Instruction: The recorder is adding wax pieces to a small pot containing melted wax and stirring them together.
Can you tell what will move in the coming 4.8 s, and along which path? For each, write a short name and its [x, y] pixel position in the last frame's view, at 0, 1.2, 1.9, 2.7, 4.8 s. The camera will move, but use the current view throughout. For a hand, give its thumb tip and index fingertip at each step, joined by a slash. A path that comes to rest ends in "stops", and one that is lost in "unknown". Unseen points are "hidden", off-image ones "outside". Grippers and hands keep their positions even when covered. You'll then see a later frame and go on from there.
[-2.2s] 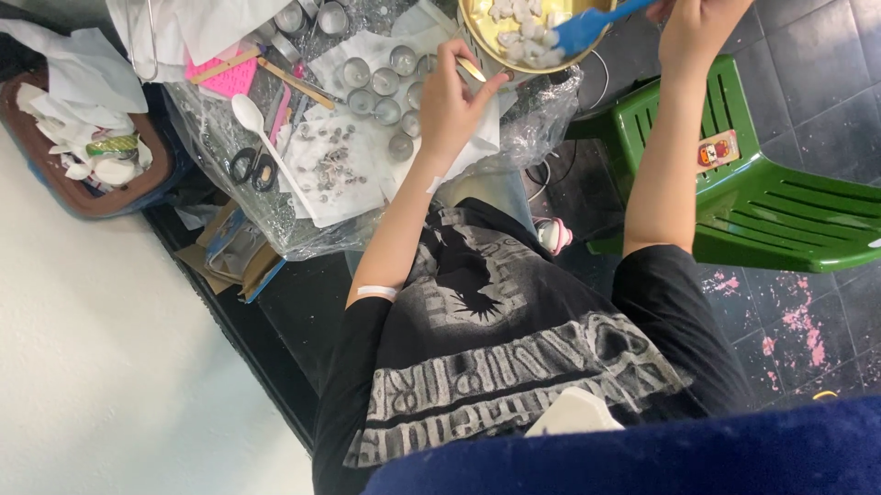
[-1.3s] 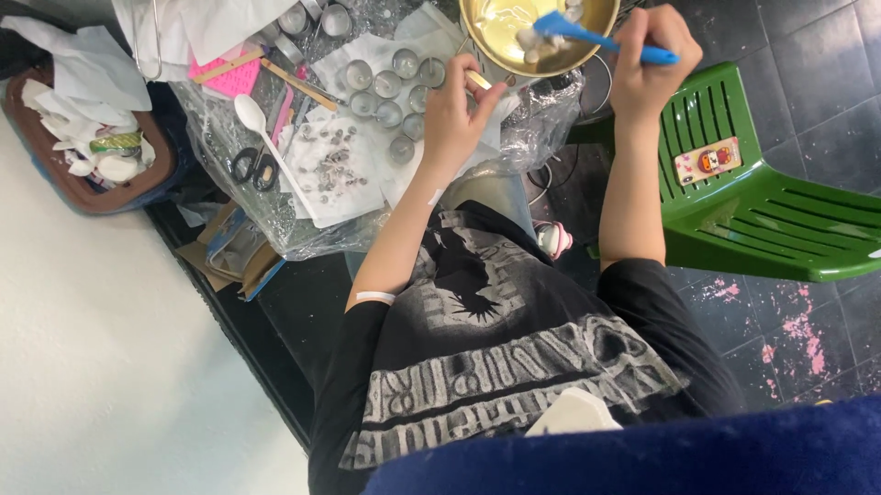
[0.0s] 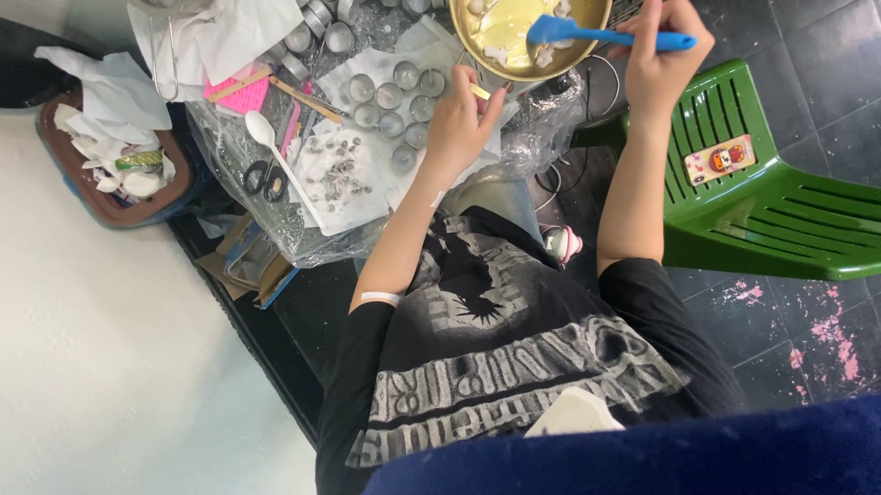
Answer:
blue silicone spatula: [610, 36] [627, 7] [587, 53] [596, 62] [584, 32]
left hand: [504, 92]/[476, 84] [504, 90]/[476, 83] [504, 93]/[478, 86] [484, 78]/[463, 53] [475, 75]/[435, 26]
right hand: outside/[631, 23] outside/[663, 9] [599, 29]/[608, 47] [621, 44]/[626, 65] outside

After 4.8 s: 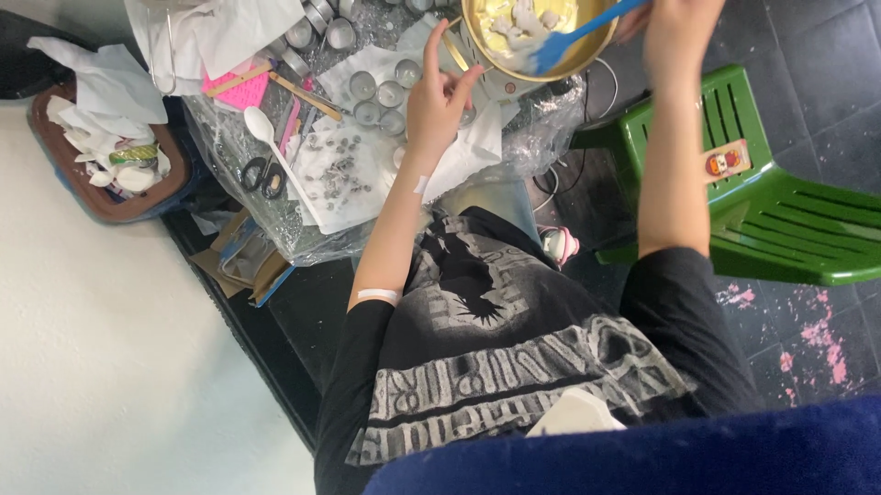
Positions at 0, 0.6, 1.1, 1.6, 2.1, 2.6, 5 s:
blue silicone spatula: [589, 28] [569, 6] [597, 28] [593, 38] [646, 37] [636, 48] hidden
right hand: outside [590, 9]/[598, 6] [608, 24]/[621, 28] [627, 7]/[643, 16] [691, 55]/[691, 49] [664, 69]/[664, 63] unknown

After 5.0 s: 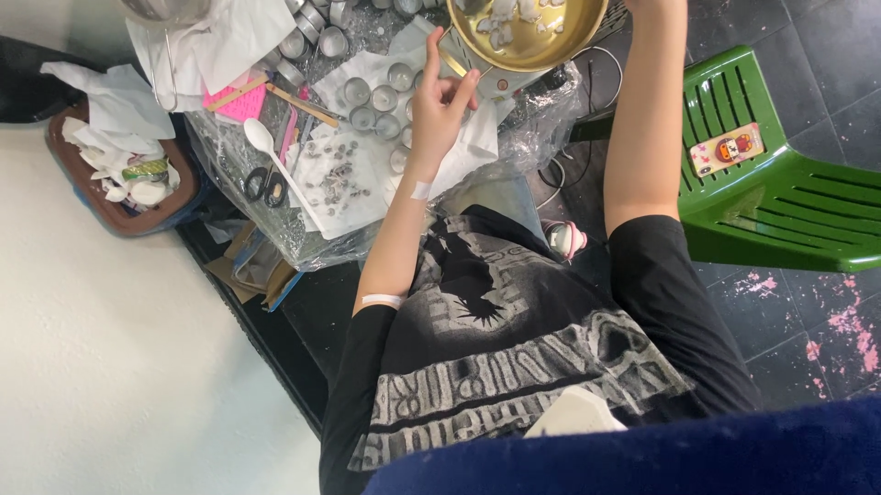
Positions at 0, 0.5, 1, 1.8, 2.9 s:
blue silicone spatula: hidden hidden hidden [607, 2] [587, 46]
left hand: [474, 75]/[435, 27] [477, 76]/[439, 28] [482, 84]/[441, 38] [484, 86]/[446, 38] [487, 83]/[473, 68]

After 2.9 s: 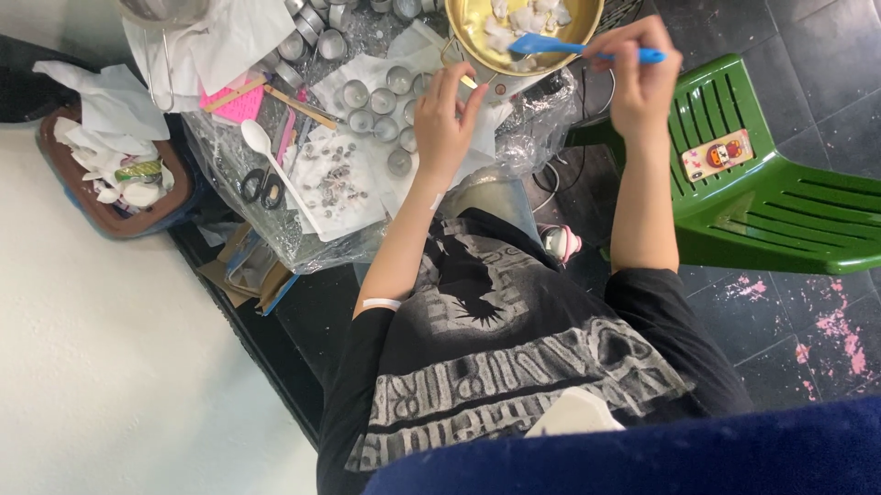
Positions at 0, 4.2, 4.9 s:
blue silicone spatula: [584, 49] [514, 7] hidden
right hand: [633, 32]/[616, 40] [660, 81]/[637, 109] unknown

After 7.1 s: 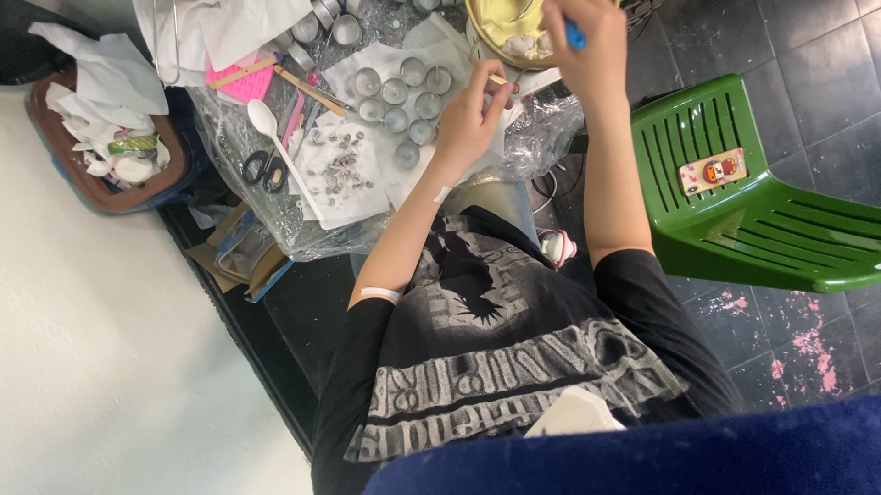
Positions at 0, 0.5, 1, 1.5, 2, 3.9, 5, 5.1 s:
blue silicone spatula: [571, 32] [592, 24] [646, 13] [707, 20] [600, 34] hidden [627, 36] [622, 48]
left hand: [510, 86]/[502, 76] [510, 88]/[503, 78] [509, 88]/[500, 74] [496, 81]/[485, 72] [496, 76]/[481, 71] stops
right hand: [559, 5]/[550, 15] outside/[562, 7] outside/[608, 11] outside/[687, 6] [618, 12]/[599, 25] unknown

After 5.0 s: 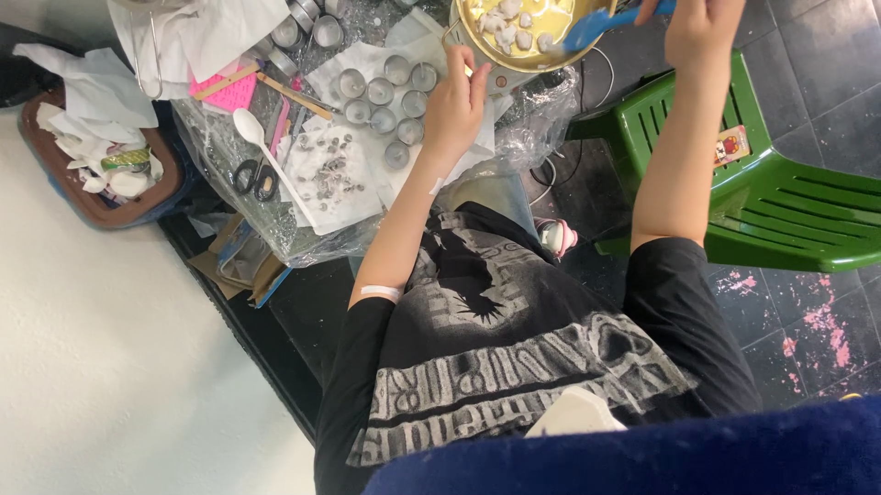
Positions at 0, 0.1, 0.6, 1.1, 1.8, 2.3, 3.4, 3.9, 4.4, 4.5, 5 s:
blue silicone spatula: [618, 19] [613, 33] [599, 35] [564, 25] [580, 16] [586, 29] [617, 3] [554, 34] [578, 22] [600, 41] [580, 19]
left hand: [487, 67]/[470, 66] [487, 65]/[471, 67] [497, 74]/[480, 72] [496, 73]/[478, 71] [499, 75]/[480, 73] stops
right hand: outside/[656, 1] outside/[650, 13] outside/[606, 19] outside/[584, 27] outside/[587, 26] outside/[610, 28] outside/[629, 7] [607, 7]/[577, 43] [612, 6]/[586, 34] outside/[614, 34] [604, 2]/[581, 30]

